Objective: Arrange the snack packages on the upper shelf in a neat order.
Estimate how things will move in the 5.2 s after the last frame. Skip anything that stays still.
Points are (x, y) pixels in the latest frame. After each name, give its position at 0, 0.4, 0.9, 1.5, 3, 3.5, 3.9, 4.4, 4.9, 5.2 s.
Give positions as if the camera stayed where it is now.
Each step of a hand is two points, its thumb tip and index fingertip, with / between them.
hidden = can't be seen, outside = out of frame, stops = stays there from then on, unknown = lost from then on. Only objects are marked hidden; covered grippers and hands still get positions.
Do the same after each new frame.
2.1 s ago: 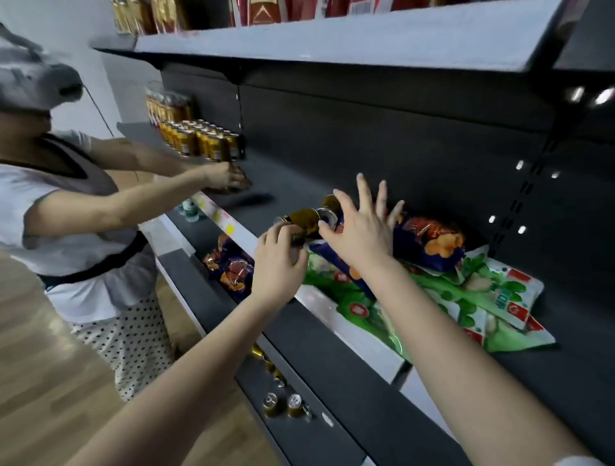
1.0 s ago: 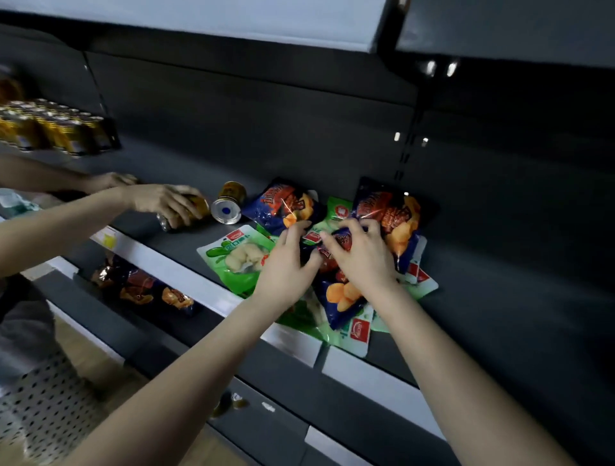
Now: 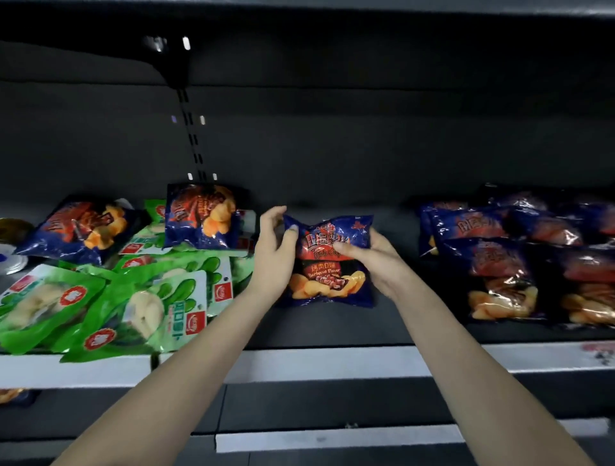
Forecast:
blue snack bag: (329, 261) (389, 255) (396, 228) (391, 222) (392, 223) (390, 224) (390, 224) (388, 222) (382, 223) (382, 223)
left hand: (294, 226)/(290, 209) (357, 250)/(346, 219) (355, 232)/(349, 204) (342, 247)/(339, 235) (340, 251)/(337, 236) (343, 248)/(336, 239) (341, 249)/(336, 237) (342, 248)/(335, 238) (225, 223)/(227, 217) (159, 232)/(150, 211)
right hand: (332, 247)/(337, 230) (387, 239)/(436, 204) (376, 236)/(400, 193) (382, 230)/(391, 196) (363, 232)/(389, 199) (350, 243)/(369, 211) (350, 237)/(370, 202) (352, 232)/(374, 200) (242, 209)/(252, 180) (165, 209)/(182, 172)

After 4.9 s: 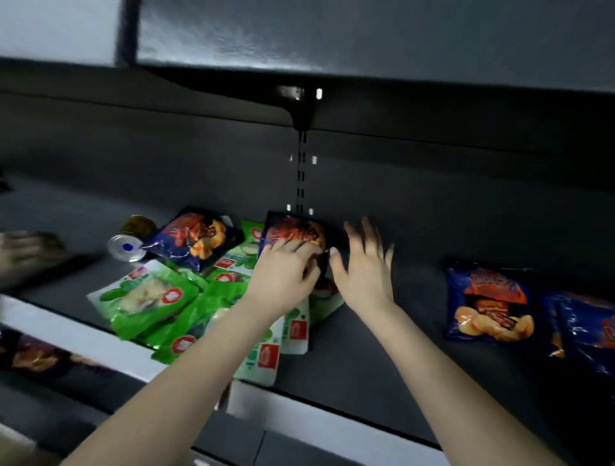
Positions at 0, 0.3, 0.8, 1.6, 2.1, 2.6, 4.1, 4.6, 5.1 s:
blue snack bag: (293, 235) (293, 235) (291, 248) (289, 251) (293, 270) (310, 263) (498, 327) stops
left hand: (317, 263)/(317, 254) (253, 255)/(249, 234) (246, 272)/(246, 258) (242, 266)/(248, 260) (244, 260)/(253, 254) (295, 257)/(287, 236) (427, 315)/(431, 300) (418, 314)/(417, 295) (423, 317)/(422, 299)
right hand: (333, 250)/(347, 223) (263, 235)/(285, 204) (249, 262)/(280, 230) (245, 263)/(281, 234) (276, 261)/(309, 239) (308, 287)/(319, 249) (465, 329)/(521, 295) (463, 328)/(499, 295) (459, 338)/(491, 292)

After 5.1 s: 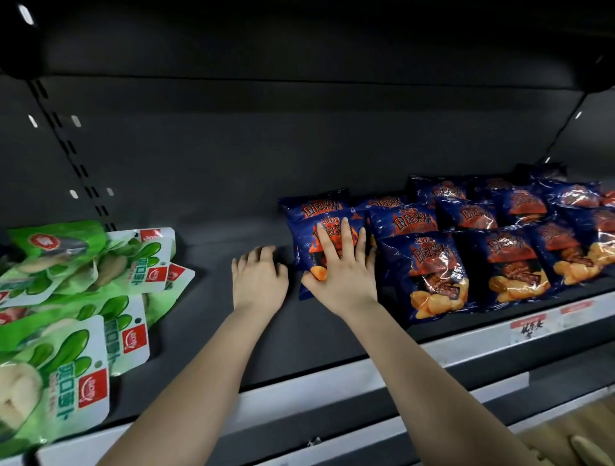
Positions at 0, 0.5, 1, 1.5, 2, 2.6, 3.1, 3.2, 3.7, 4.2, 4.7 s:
blue snack bag: outside outside outside outside outside outside outside outside outside (169, 253) (288, 286)
left hand: (275, 264)/(272, 247) (277, 266)/(273, 250) (226, 253)/(219, 233) (29, 299)/(13, 276) outside outside outside outside outside (143, 256)/(136, 242) (265, 282)/(268, 247)
right hand: (306, 270)/(320, 220) (298, 268)/(320, 220) (252, 250)/(267, 215) (82, 287)/(97, 247) outside outside outside outside outside (172, 282)/(208, 213) (271, 291)/(314, 219)

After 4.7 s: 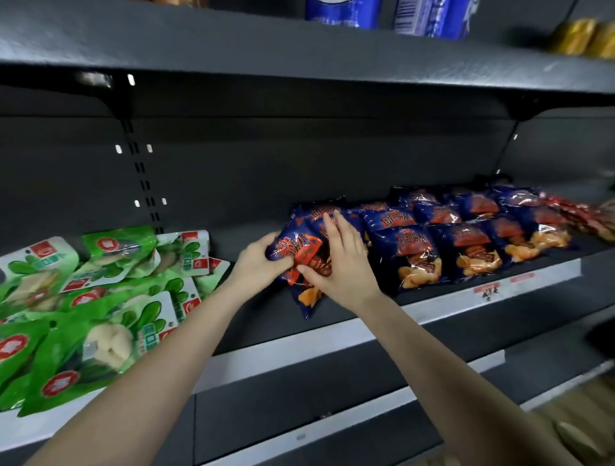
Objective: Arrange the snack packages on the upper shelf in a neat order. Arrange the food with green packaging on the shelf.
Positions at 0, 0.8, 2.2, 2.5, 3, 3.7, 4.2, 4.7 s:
blue snack bag: (309, 261) (344, 266) (351, 268) (350, 266) (349, 265) (359, 265) stops
left hand: (293, 259)/(293, 234) (297, 270)/(292, 256) (307, 272)/(302, 260) (307, 273)/(303, 260) (306, 272)/(303, 261) (277, 266)/(270, 256) (182, 301)/(181, 275) (172, 296)/(170, 273)
right hand: (300, 262)/(327, 211) (356, 247)/(376, 229) (321, 264)/(338, 231) (323, 264)/(339, 234) (322, 262)/(340, 233) (289, 242)/(299, 211) (187, 284)/(197, 263) (230, 256)/(221, 229)

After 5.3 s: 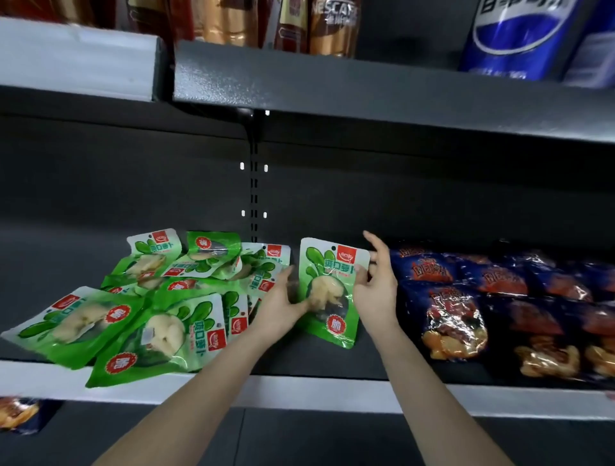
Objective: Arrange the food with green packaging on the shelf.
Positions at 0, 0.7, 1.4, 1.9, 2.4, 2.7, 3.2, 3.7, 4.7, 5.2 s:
green food pouch: (330, 291) (353, 303) (352, 292) (350, 287) (358, 291) (359, 291) (358, 292) (356, 287) stops
left hand: (318, 300)/(293, 265) (326, 306)/(328, 301) (316, 298)/(320, 287) (315, 299)/(318, 287) (317, 299)/(318, 288) (319, 300)/(319, 286) (316, 304)/(316, 292) (276, 259)/(281, 244) (168, 295)/(170, 277) (169, 296)/(174, 279)
right hand: (360, 269)/(364, 230) (331, 323)/(339, 295) (327, 297)/(338, 281) (329, 296)/(339, 277) (337, 296)/(343, 277) (336, 293)/(340, 275) (334, 292)/(332, 278) (304, 267)/(305, 251) (196, 292)/(200, 275) (203, 295)/(212, 283)

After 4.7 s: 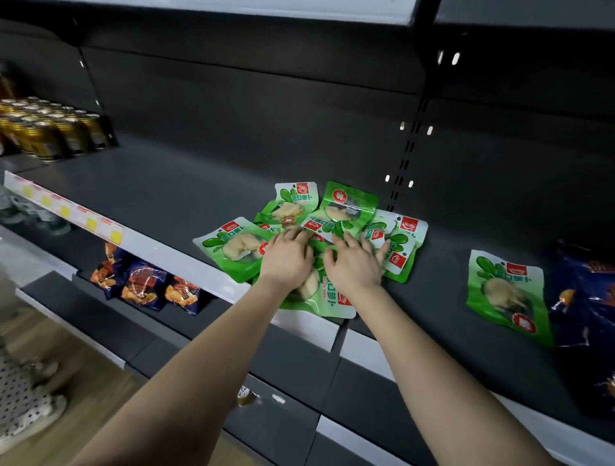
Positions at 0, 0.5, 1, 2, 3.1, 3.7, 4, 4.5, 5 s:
green food pouch: (347, 208) (347, 208) (348, 210) (383, 220) (473, 290) (495, 332) (495, 326) (491, 312) (490, 307)
left hand: (307, 243)/(309, 227) (308, 244)/(312, 230) (308, 244)/(313, 231) (353, 218)/(344, 186) (473, 250)/(447, 232) (491, 304)/(490, 300) (476, 292)/(486, 287) (464, 295)/(470, 278) (452, 292)/(450, 275)
right hand: (330, 246)/(334, 232) (337, 251)/(343, 242) (325, 235)/(333, 215) (415, 183)/(408, 178) (484, 266)/(486, 262) (478, 335)/(510, 303) (480, 322)/(510, 297) (484, 307)/(505, 283) (485, 304)/(503, 282)

